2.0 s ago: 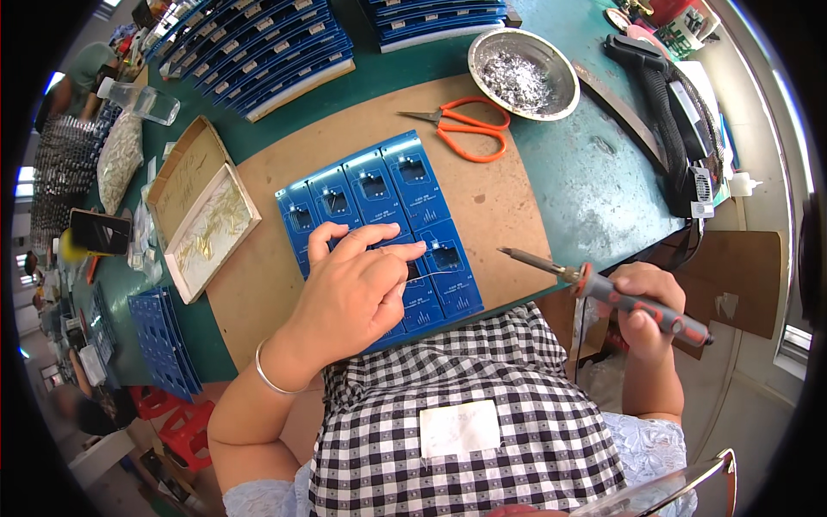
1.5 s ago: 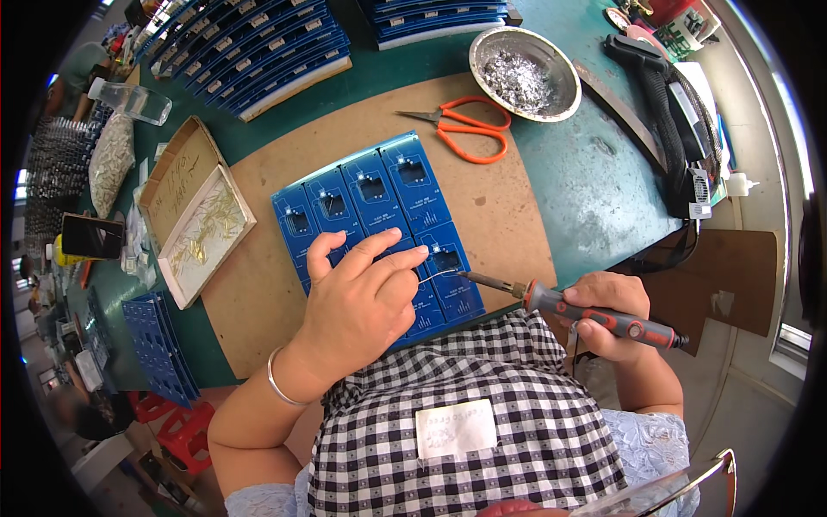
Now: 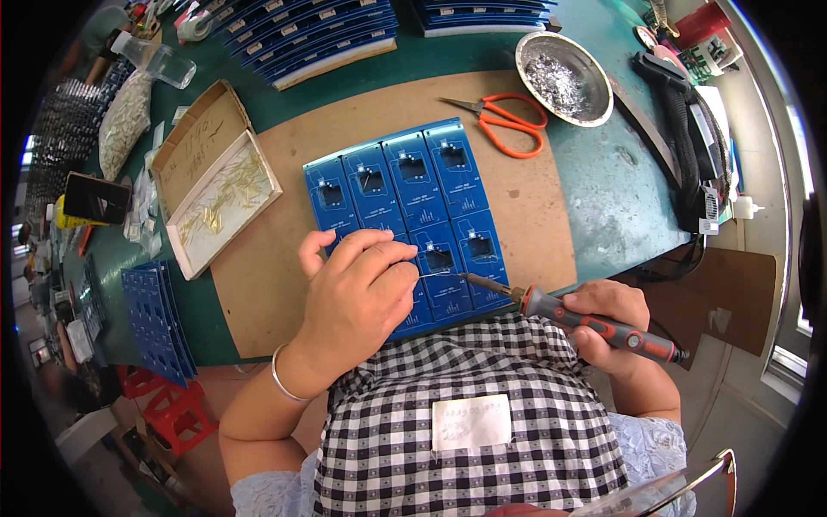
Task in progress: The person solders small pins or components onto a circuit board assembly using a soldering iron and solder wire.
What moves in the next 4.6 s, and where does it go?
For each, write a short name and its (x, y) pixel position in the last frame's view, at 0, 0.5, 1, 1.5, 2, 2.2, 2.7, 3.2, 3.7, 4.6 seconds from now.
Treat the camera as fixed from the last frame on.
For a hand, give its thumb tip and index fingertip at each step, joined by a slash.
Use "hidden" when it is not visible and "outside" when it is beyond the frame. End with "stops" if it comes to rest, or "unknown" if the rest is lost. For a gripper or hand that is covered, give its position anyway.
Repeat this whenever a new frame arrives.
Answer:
grey and red soldering iron: (569, 317) (557, 311) (566, 320) (539, 316) (555, 317) (549, 324) (510, 320) (528, 315) (535, 302) (523, 286)
thin solder wire: (439, 274) (435, 271) (408, 276) (419, 279) (400, 272) (387, 285) (391, 289) (358, 288) (381, 280) (387, 277)
left hand: (401, 285)/(406, 280) (406, 285)/(413, 278) (383, 284)/(381, 285) (396, 286)/(396, 287) (379, 280)/(380, 278) (369, 290)/(365, 293) (373, 295)/(371, 298) (349, 296)/(340, 290) (366, 285)/(358, 293) (378, 285)/(369, 293)
right hand: (567, 336)/(568, 304) (554, 332)/(553, 296) (564, 341)/(568, 307) (532, 340)/(536, 303) (543, 336)/(550, 301) (546, 344)/(550, 307) (505, 342)/(508, 305) (521, 345)/(523, 308) (525, 323)/(540, 283) (512, 303)/(521, 271)

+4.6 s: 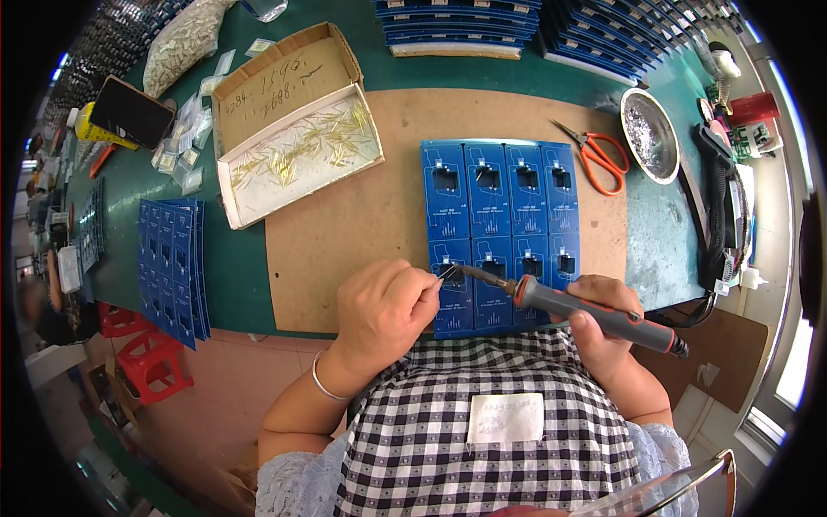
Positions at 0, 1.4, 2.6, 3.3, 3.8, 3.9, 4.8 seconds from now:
grey and red soldering iron: (570, 306) (600, 314) (596, 314) (617, 308) (628, 313) (637, 308) (641, 305)
thin solder wire: (445, 273) (475, 264) (479, 277) (513, 266) (520, 273) (525, 270) (546, 258)
left hand: (431, 278)/(425, 285) (453, 277)/(452, 282) (458, 287)/(455, 293) (493, 282)/(492, 281) (493, 281)/(500, 284) (503, 279)/(506, 281) (524, 265)/(527, 261)
right hand: (560, 320)/(568, 292) (593, 329)/(599, 304) (591, 327)/(594, 301) (610, 316)/(611, 293) (624, 322)/(623, 299) (636, 317)/(635, 294) (639, 311)/(634, 289)

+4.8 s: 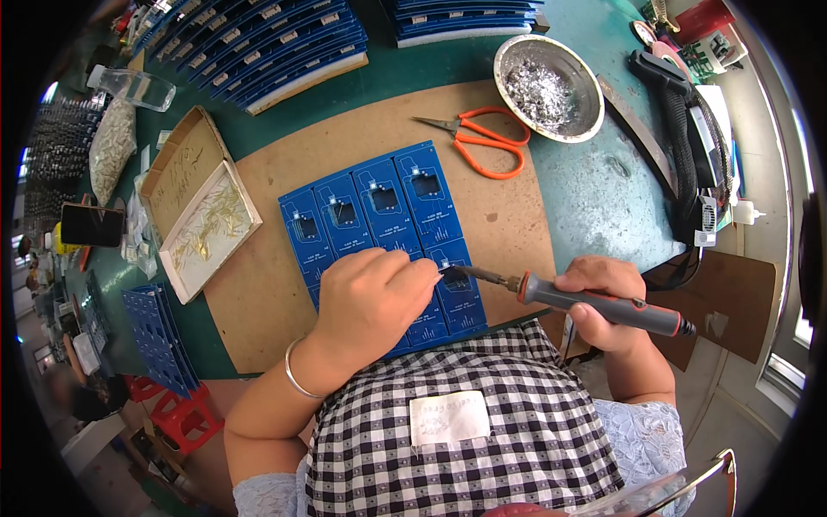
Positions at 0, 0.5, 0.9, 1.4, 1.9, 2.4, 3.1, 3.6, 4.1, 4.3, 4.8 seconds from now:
grey and red soldering iron: (571, 301) (583, 248) (559, 246) (546, 243) (558, 251) (511, 253) (509, 260) (523, 259) (471, 263) (467, 263) (457, 261)
thin solder wire: (445, 269) (401, 205) (423, 198) (425, 200) (388, 204) (387, 212) (343, 221) (343, 223) (352, 226) (347, 234) (334, 255)
left hand: (422, 282)/(419, 279) (380, 217)/(375, 212) (402, 200)/(398, 198) (410, 204)/(408, 200) (373, 206)/(367, 202) (367, 218)/(363, 216) (326, 227)/(321, 228) (326, 226)/(322, 229) (336, 232)/(329, 233) unknown
right hand: (568, 309)/(561, 282) (586, 269)/(579, 227) (560, 275)/(541, 236) (552, 272)/(530, 231) (557, 278)/(537, 239) (516, 283)/(488, 245) (518, 292)/(488, 255) (526, 286)/(500, 249) (480, 294)/(448, 255) unknown

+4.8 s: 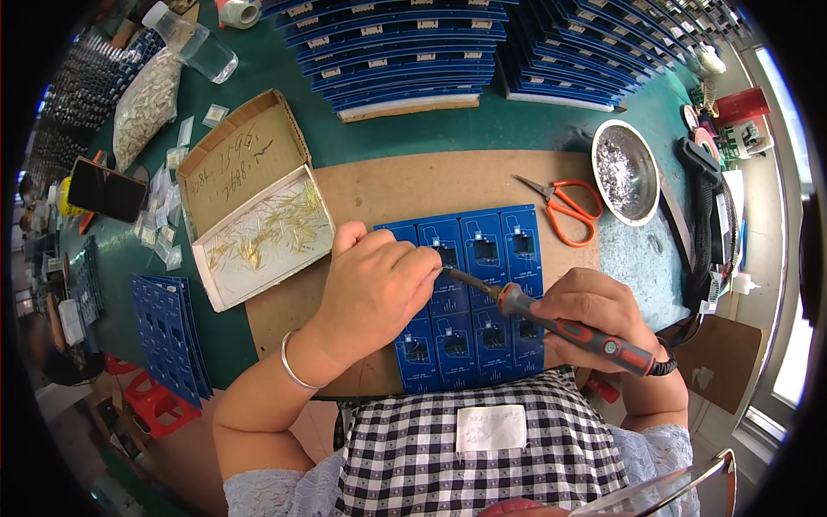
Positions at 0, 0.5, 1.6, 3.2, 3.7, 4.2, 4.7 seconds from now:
grey and red soldering iron: (549, 319) (576, 313) (524, 335) (519, 327) (546, 288) (524, 299) (517, 293)
thin solder wire: (429, 295) (416, 317) (378, 279) (387, 281) (383, 266) (395, 264) (392, 263)
left hand: (426, 269)/(426, 271) (405, 321)/(404, 315) (347, 291)/(343, 286) (365, 285)/(361, 282) (358, 277)/(351, 276) (368, 274)/(367, 278) (370, 272)/(368, 274)
right hand: (551, 343)/(540, 311) (554, 367)/(553, 315) (521, 359)/(512, 322) (517, 352)/(504, 314) (536, 315)/(542, 276) (513, 312)/(520, 279) (502, 315)/(511, 281)

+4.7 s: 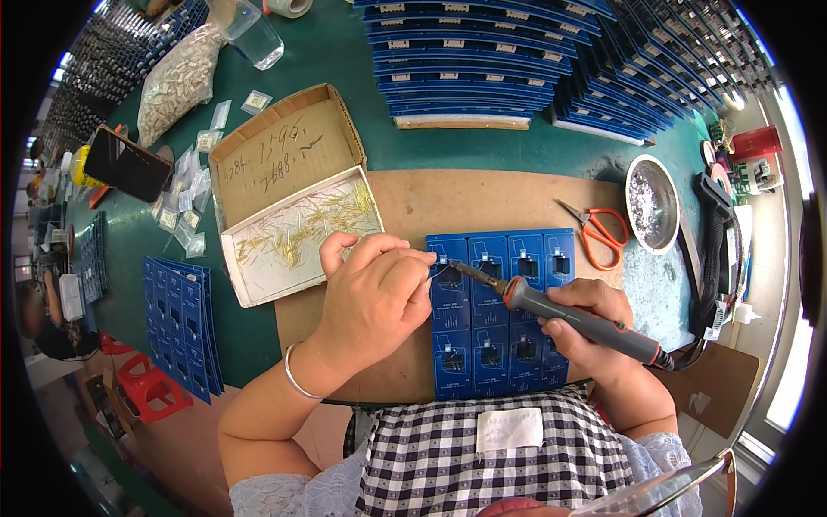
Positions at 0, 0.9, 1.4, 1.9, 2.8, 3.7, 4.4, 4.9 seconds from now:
grey and red soldering iron: (554, 310) (616, 308) (605, 306) (626, 308) (641, 298) (668, 303) (689, 278) (682, 272)
thin solder wire: (438, 273) (481, 270) (480, 268) (481, 268) (516, 258) (552, 258) (470, 283) (454, 309)
left hand: (414, 280)/(416, 282) (457, 279)/(459, 278) (460, 274)/(465, 272) (460, 275)/(464, 274) (498, 265)/(503, 265) (533, 259)/(541, 259) (460, 281)/(457, 270) (441, 401)/(439, 356)
right hand: (539, 330)/(550, 299) (601, 327)/(600, 297) (583, 323)/(581, 295) (608, 325)/(604, 299) (612, 317)/(608, 291) (632, 319)/(633, 296) (689, 297)/(688, 277) (639, 339)/(631, 296)

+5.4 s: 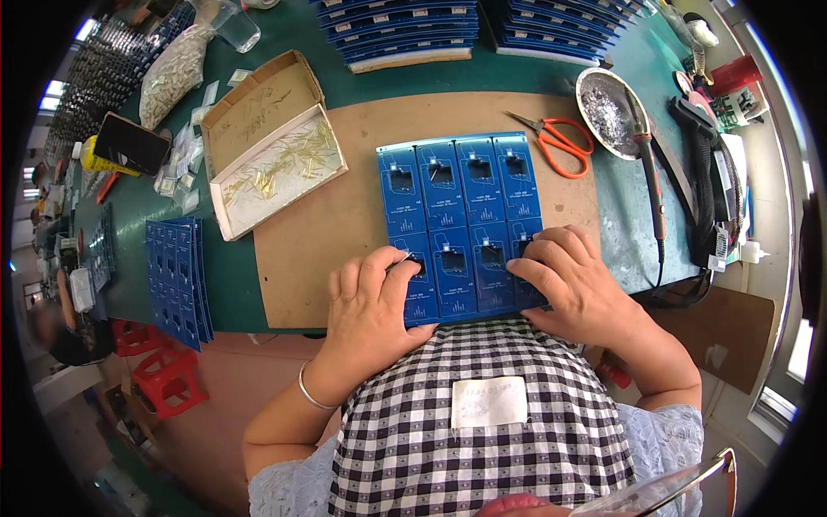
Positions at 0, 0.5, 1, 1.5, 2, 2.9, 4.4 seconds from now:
thin solder wire: (406, 246) (404, 269) hidden hidden hidden hidden hidden
blue circuit board panel: (467, 226) (473, 225) (475, 229) (470, 228) (473, 228) (473, 223) outside
left hand: (426, 324)/(414, 271) (428, 319)/(417, 274) (428, 324)/(418, 278) (430, 319)/(412, 272) (432, 317)/(411, 273) (433, 315)/(414, 268) (394, 301)/(382, 280)
right hand: (532, 304)/(510, 258) (484, 157)/(471, 127) (467, 131)/(481, 131) (453, 130)/(479, 130) (482, 166)/(488, 135) (513, 312)/(504, 256) outside

